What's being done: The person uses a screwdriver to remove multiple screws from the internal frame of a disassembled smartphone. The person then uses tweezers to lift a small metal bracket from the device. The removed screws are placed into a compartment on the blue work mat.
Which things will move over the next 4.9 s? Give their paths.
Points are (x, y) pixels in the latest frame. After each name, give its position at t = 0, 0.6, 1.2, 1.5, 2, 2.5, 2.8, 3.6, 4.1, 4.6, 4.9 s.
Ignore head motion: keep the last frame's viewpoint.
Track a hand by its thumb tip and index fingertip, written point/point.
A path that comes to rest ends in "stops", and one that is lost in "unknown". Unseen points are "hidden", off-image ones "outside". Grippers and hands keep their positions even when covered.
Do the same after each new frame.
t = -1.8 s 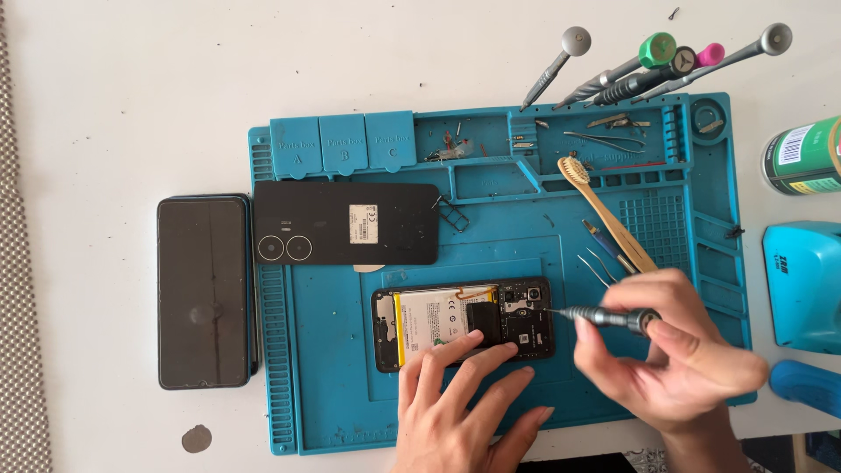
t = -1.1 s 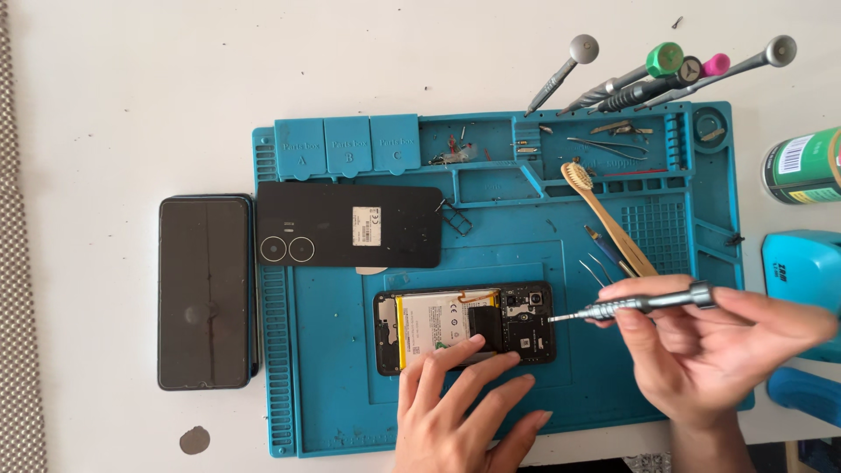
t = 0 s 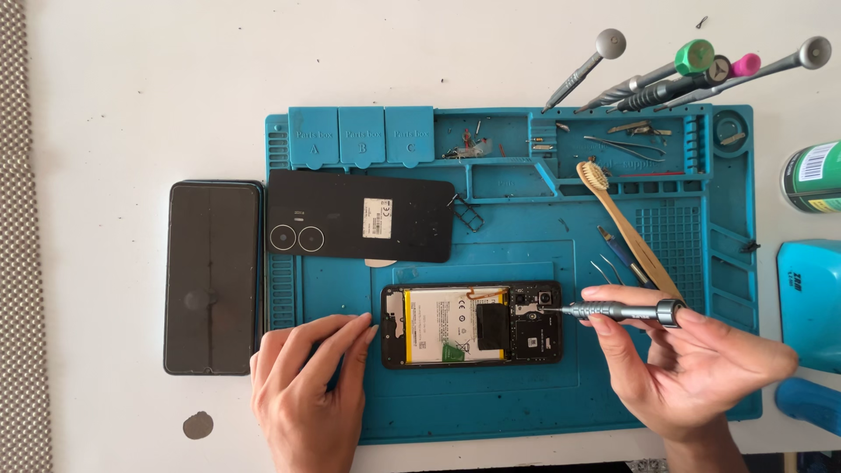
gray metal precision screwdriver with ribbed grip: (615, 310) (610, 315) (601, 336) (602, 317) (576, 319) (594, 307) (596, 306) (601, 319) (594, 315) (625, 314) (595, 341)
left hand: (367, 332)/(361, 319) (382, 346)/(366, 327) (517, 391)/(509, 349) (508, 383)/(494, 343) (499, 373)/(480, 334) (501, 375)/(479, 331) (502, 375)/(480, 331) (505, 379)/(480, 332) (506, 380)/(481, 332) (505, 382)/(482, 338) (510, 389)/(491, 357)
right hand: (606, 313)/(689, 305) (588, 324)/(688, 315) (565, 332)/(644, 330) (582, 334)/(650, 320) (576, 338)/(595, 339) (565, 315)/(616, 314) (565, 329)/(609, 305) (566, 338)/(668, 327) (553, 330)/(651, 326) (618, 307)/(719, 310) (596, 345)/(686, 320)

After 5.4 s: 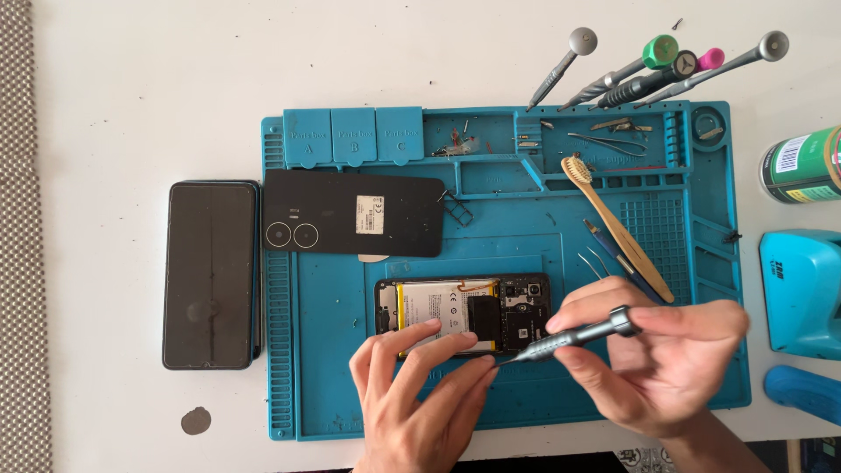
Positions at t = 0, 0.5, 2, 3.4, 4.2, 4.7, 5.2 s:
gray metal precision screwdriver with ribbed grip: (570, 338) (570, 294) (521, 294) (536, 289) (535, 294) (530, 287) (551, 281)
left hand: (487, 379)/(482, 364) (386, 335)/(382, 324) (532, 402)/(516, 355) stops
right hand: (568, 342)/(649, 313) (567, 308)/(645, 295) (524, 328)/(551, 302) (501, 310)/(563, 278) (540, 325)/(587, 293) (536, 298)/(533, 292) (529, 290)/(587, 273)

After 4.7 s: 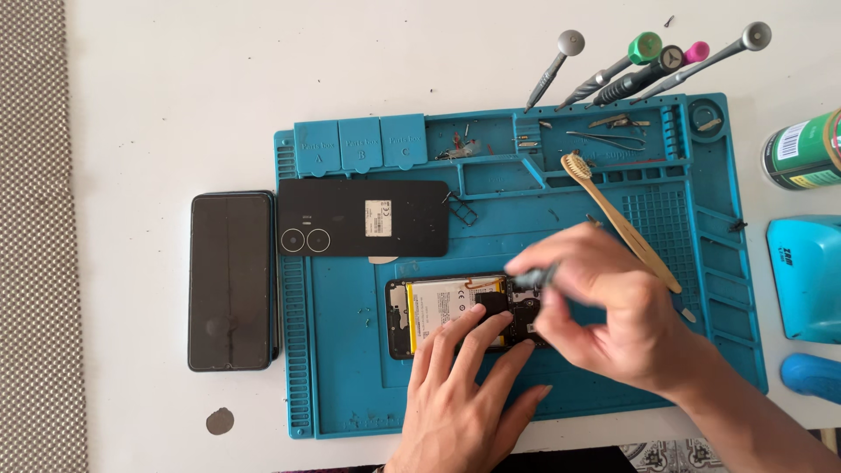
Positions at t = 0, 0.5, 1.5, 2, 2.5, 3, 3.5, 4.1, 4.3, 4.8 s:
gray metal precision screwdriver with ribbed grip: (532, 279) (551, 270) (552, 262) (547, 276) (544, 268) (562, 262) (549, 261) (551, 263) (554, 269) (562, 263)
right hand: (540, 290)/(534, 282) (532, 281)/(583, 259) (548, 273)/(557, 255) (529, 290)/(580, 254) (541, 291)/(580, 247) (558, 270)/(568, 260) (547, 272)/(552, 257) (547, 275)/(551, 262) (540, 284)/(561, 269) (554, 272)/(557, 251)

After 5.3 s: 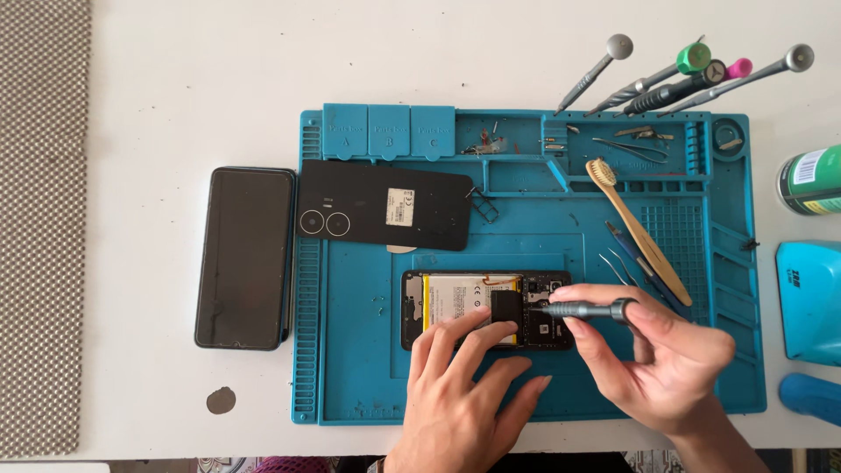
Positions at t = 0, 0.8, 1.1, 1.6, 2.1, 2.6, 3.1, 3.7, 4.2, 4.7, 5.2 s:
gray metal precision screwdriver with ribbed grip: (581, 309) (572, 309) (568, 314) (577, 317) (566, 322) (564, 327) (562, 318) (557, 324) (570, 303) (582, 334) (577, 291)
left hand: (540, 387)/(522, 368) (539, 385)/(525, 357) (542, 389)/(528, 359) (545, 393)/(530, 367) (540, 394)/(529, 367) (541, 388)/(527, 366) (540, 388)/(527, 364) (542, 394)/(530, 366) (545, 392)/(526, 367) (516, 369)/(488, 351) (523, 374)/(507, 351)
right hand: (576, 318)/(584, 306) (534, 304)/(590, 293) (541, 339)/(604, 311) (548, 338)/(619, 301) (565, 343)/(599, 325) (564, 340)/(610, 332) (526, 344)/(589, 305) (545, 340)/(587, 315) (555, 317)/(561, 302) (575, 337)/(609, 326) (565, 305)/(574, 288)

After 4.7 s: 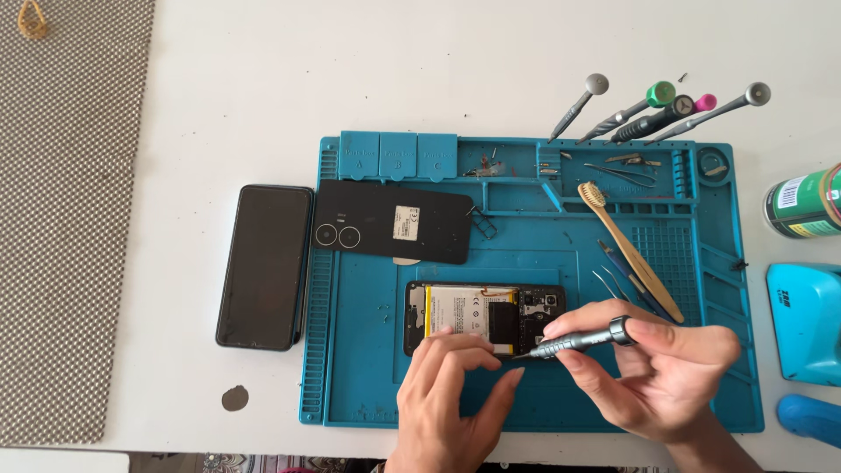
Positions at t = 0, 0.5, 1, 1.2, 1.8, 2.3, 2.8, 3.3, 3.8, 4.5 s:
gray metal precision screwdriver with ribbed grip: (574, 342) (571, 303) (570, 340) (593, 357) (572, 361) (575, 355) (553, 372) (567, 350) (578, 346) (558, 365)
left hand: (515, 377)/(488, 358) (521, 381)/(505, 357) (515, 381)/(501, 355) (495, 389)/(488, 379) (461, 365)/(439, 321) (527, 393)/(510, 352) (528, 397)/(512, 344) (533, 398)/(510, 345) (533, 399)/(514, 351) (533, 406)/(515, 356)
right hand: (568, 344)/(599, 334) (560, 316)/(568, 300) (570, 356)/(622, 315) (600, 363)/(671, 335) (562, 365)/(583, 363) (552, 358)/(582, 356) (536, 399)/(567, 374) (549, 363)/(597, 344) (552, 348)/(614, 330) (557, 391)/(594, 376)

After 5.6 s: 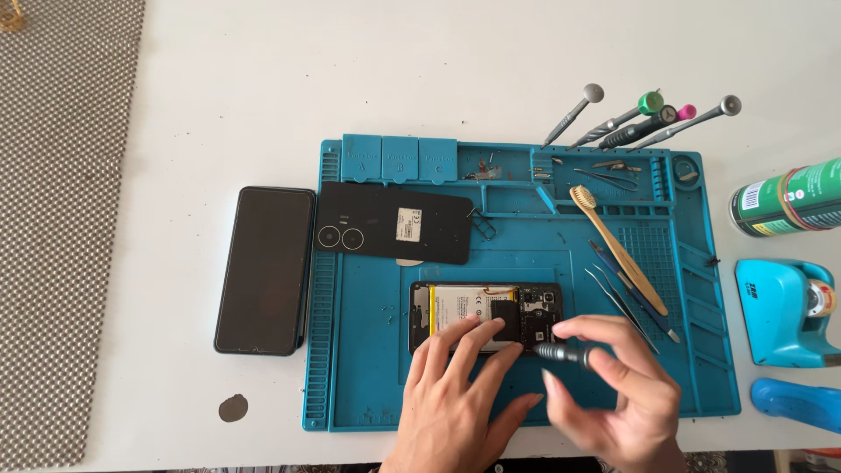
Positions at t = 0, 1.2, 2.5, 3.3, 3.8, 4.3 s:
gray metal precision screwdriver with ribbed grip: (562, 352) (588, 349) (582, 346) (582, 351) (589, 352) (577, 352)
left hand: (535, 402)/(514, 349) (506, 378)/(496, 371) (537, 410)/(515, 350) stops
right hand: (552, 376)/(594, 339) (586, 356)/(657, 331) (552, 338)/(590, 343) (556, 363)/(627, 342) (560, 345)/(589, 344) (550, 358)/(591, 332)

